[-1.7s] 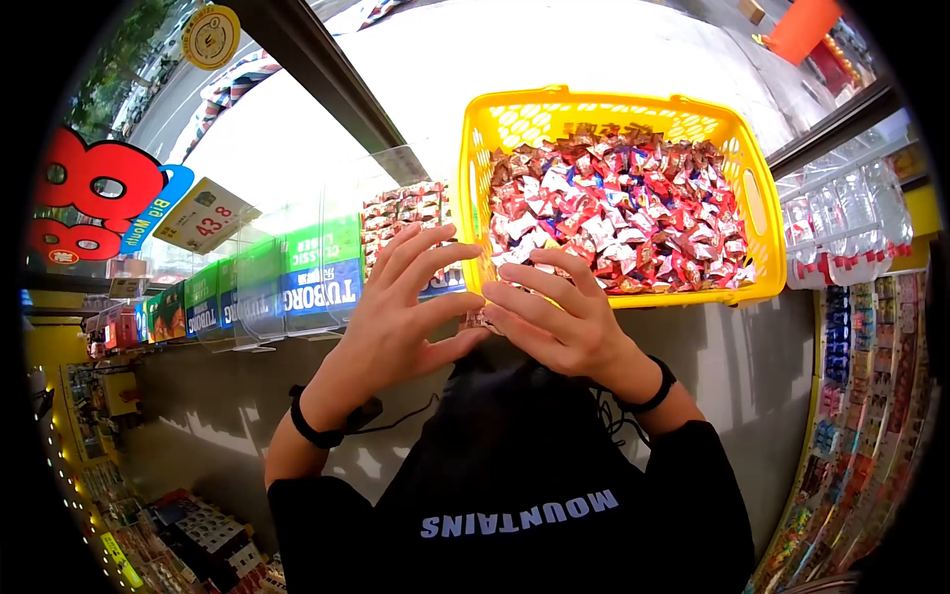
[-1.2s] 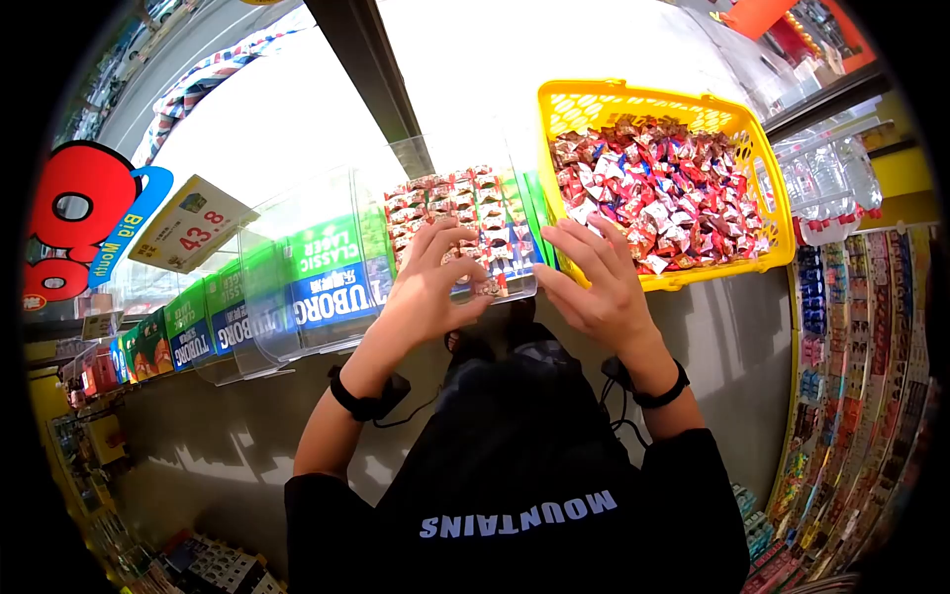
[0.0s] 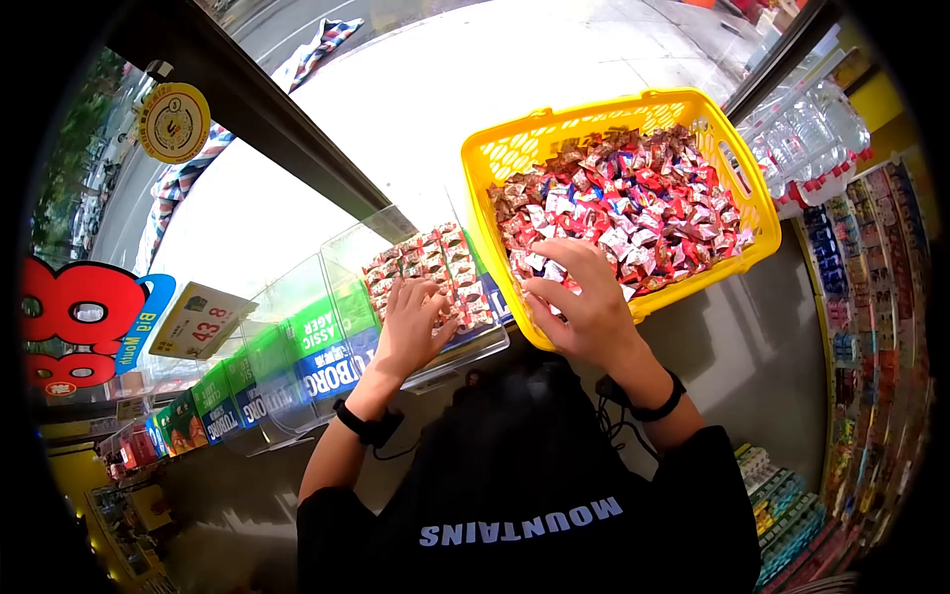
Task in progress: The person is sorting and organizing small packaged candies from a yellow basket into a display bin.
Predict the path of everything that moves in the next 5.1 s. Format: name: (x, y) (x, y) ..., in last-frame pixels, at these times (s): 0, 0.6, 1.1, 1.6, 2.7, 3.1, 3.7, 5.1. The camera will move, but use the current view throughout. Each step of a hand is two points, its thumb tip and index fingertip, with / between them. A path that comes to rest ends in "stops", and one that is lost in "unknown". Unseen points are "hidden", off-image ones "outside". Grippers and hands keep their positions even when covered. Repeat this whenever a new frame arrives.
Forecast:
small red-brown wrapped candy: hidden hidden hidden hidden (509, 238) (437, 397) (400, 396) (387, 355)
left hand: (452, 322)/(443, 308) (427, 347)/(421, 338) (422, 348)/(417, 341) (421, 347)/(417, 339) (423, 347)/(420, 334) (453, 409)/(444, 366) (399, 401)/(394, 386) (371, 386)/(354, 353)
right hand: (537, 297)/(534, 286) (530, 230)/(512, 201) (506, 215)/(504, 199) (519, 234)/(502, 211) (533, 244)/(522, 241) (464, 406)/(442, 407) (415, 404)/(404, 381) (398, 363)/(386, 342)

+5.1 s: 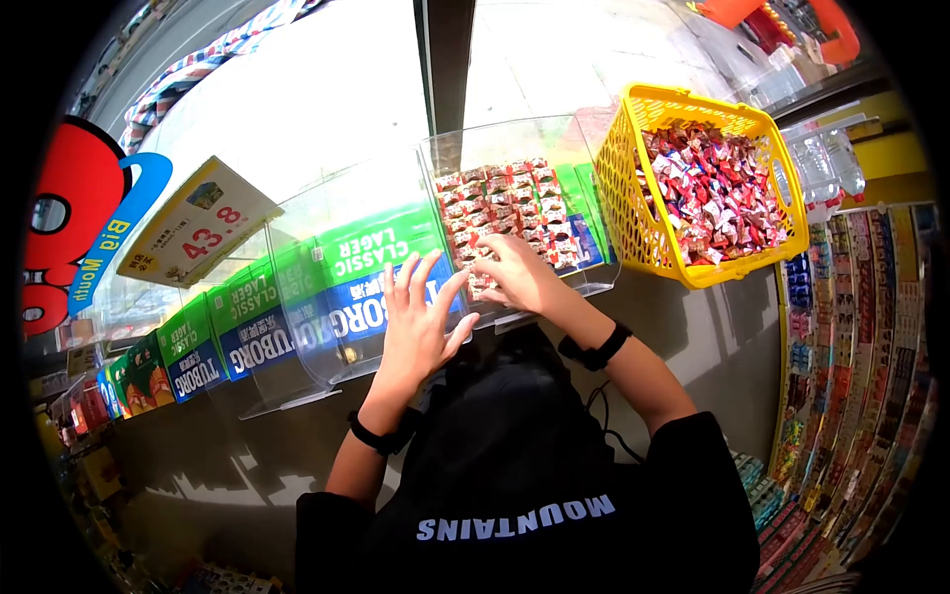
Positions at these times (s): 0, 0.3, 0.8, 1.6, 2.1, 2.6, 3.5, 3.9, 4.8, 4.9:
small red-brown wrapped candy: (479, 282) (503, 277) hidden hidden hidden hidden hidden hidden hidden hidden
small red-brown wrapped candy: hidden hidden hidden hidden hidden hidden (596, 297) (534, 280) (499, 290) (496, 290)
left hand: (472, 316)/(464, 272) (513, 320)/(523, 281) (633, 287)/(652, 246) (712, 236)/(714, 213) (712, 237)/(712, 212) (732, 261)/(729, 233) (559, 311)/(565, 300) (512, 287)/(513, 280) (492, 272)/(489, 256) (491, 272)/(488, 256)
right hand: (483, 295)/(476, 268) (549, 316)/(549, 292) (692, 341)/(699, 320) (717, 167)/(703, 137) (699, 158)/(695, 154) (748, 253)/(746, 236) (594, 305)/(594, 280) (540, 285)/(544, 276) (506, 289)/(511, 280) (506, 290)/(507, 278)

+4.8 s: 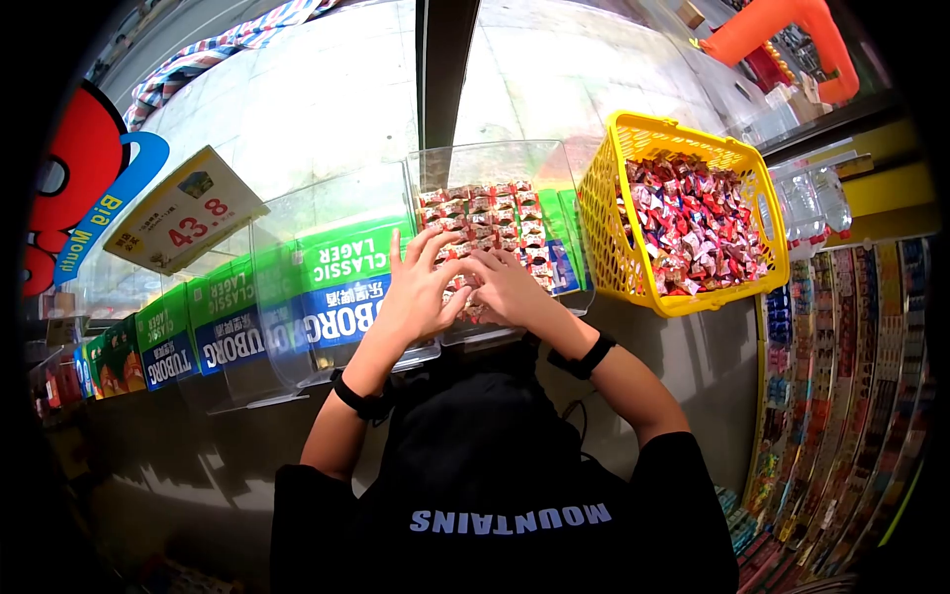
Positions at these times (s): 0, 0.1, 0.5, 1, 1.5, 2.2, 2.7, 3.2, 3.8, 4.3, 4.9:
left hand: (465, 289)/(464, 273) (465, 290)/(463, 273) (466, 286)/(466, 272) (462, 288)/(462, 271) (581, 284)/(592, 233) (681, 280)/(681, 235) (676, 276)/(679, 242) (672, 275)/(675, 242) (705, 276)/(700, 263) (691, 303)/(695, 293) (547, 359)/(572, 331)
right hand: (480, 309)/(485, 300) (479, 310)/(481, 298) (491, 307)/(480, 286) (489, 310)/(484, 289) (652, 335)/(658, 306) (750, 247)/(754, 229) (669, 215)/(657, 176) (680, 235)/(666, 203) (718, 291)/(710, 274) (717, 298)/(721, 288) (573, 364)/(575, 348)

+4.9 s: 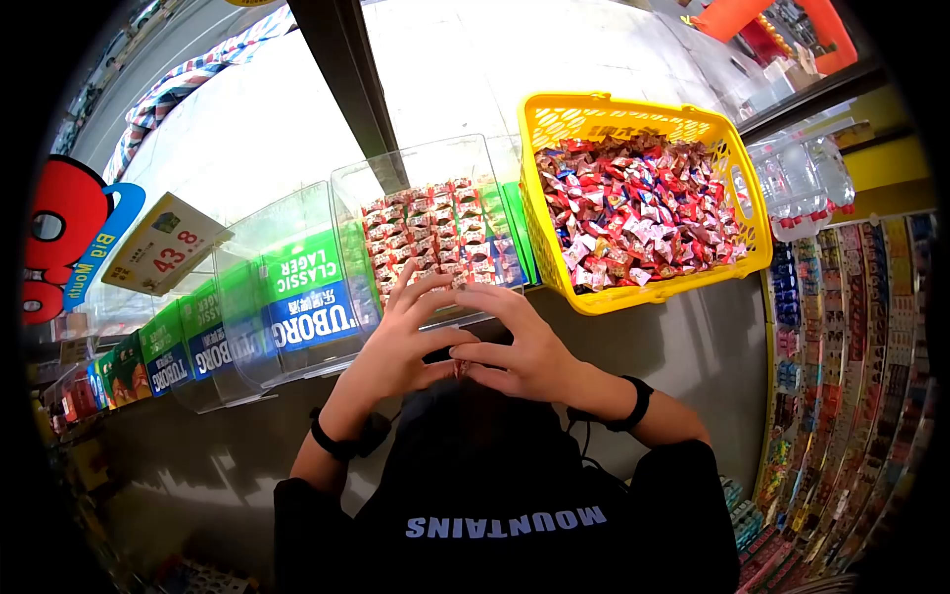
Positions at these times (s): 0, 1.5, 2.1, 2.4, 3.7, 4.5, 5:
small red-brown wrapped candy: (460, 368) (441, 299) (437, 300) hidden hidden hidden hidden
small red-brown wrapped candy: hidden hidden hidden hidden hidden (597, 190) (532, 251)
left hand: (453, 362)/(470, 334) (388, 301)/(385, 275) (390, 303)/(389, 276) (391, 303)/(389, 277) (432, 296)/(422, 274) (431, 298)/(424, 275) (436, 298)/(431, 276)
right hand: (469, 368)/(460, 353) (451, 312)/(441, 296) (450, 302)/(435, 284) (453, 310)/(435, 284) (577, 179)/(591, 155) (597, 209)/(587, 181) (600, 227)/(590, 209)

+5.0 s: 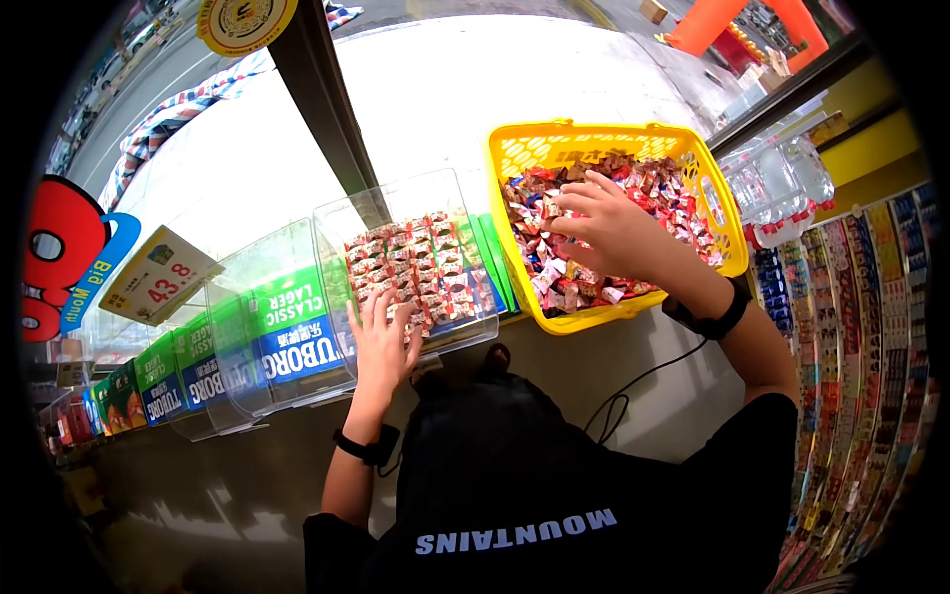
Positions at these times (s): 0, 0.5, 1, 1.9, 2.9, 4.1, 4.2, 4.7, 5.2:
small red-brown wrapped candy: (502, 277) (431, 349) (432, 341) (420, 327) hidden hidden hidden hidden hidden
small red-brown wrapped candy: hidden hidden hidden hidden hidden (539, 214) (552, 203) (520, 336) (480, 351)
left hand: (415, 328)/(410, 307) (435, 355)/(430, 351) (420, 345)/(415, 340) (413, 333)/(409, 326) (417, 339)/(409, 310) (420, 323)/(404, 302) (419, 324)/(404, 303) (474, 358)/(468, 317) (469, 360)/(475, 335)
right hand: (564, 249)/(553, 232) (456, 373)/(448, 359) (443, 349)/(438, 325) (433, 331)/(426, 317) (436, 350)/(431, 335) (551, 222)/(544, 211) (553, 214)/(548, 204) (539, 338)/(538, 320) (491, 349)/(493, 329)

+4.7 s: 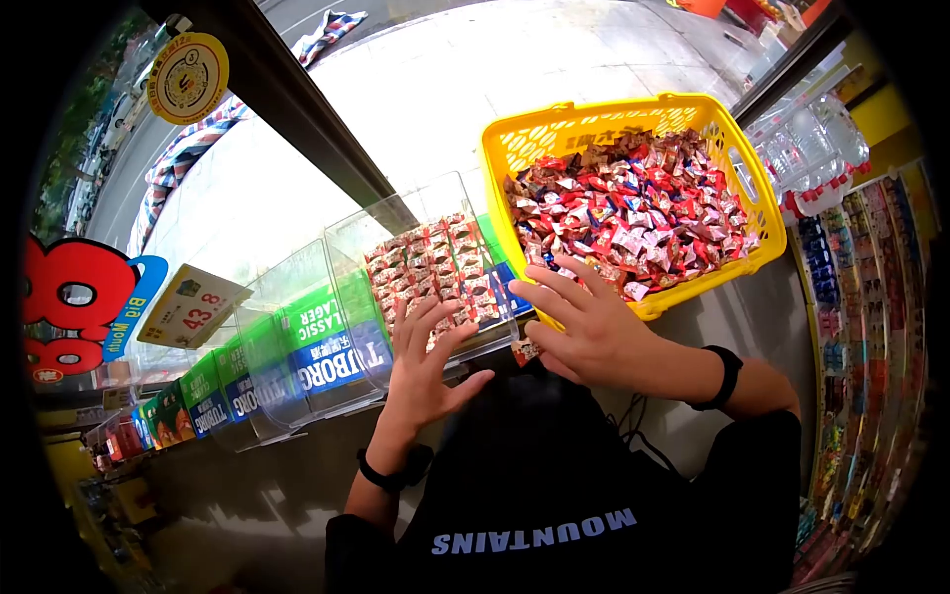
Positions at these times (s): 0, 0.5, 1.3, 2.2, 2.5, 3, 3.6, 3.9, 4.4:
small red-brown wrapped candy: (524, 350) (489, 364) (465, 325) hidden hidden hidden hidden hidden hidden
left hand: (485, 370)/(474, 331) (482, 371)/(483, 348) (469, 338)/(468, 315) (468, 342)/(487, 327) (466, 348)/(488, 329) (460, 340)/(474, 317) (412, 368)/(397, 340) (388, 370)/(376, 349) (389, 367)/(383, 366)
right hand: (546, 351)/(542, 332) (501, 362)/(501, 341) (551, 337)/(553, 299) (548, 259)/(525, 245) (558, 255)/(526, 254) (554, 237)/(515, 221) (444, 391)/(396, 374) (423, 395)/(384, 375) (414, 356)/(399, 342)

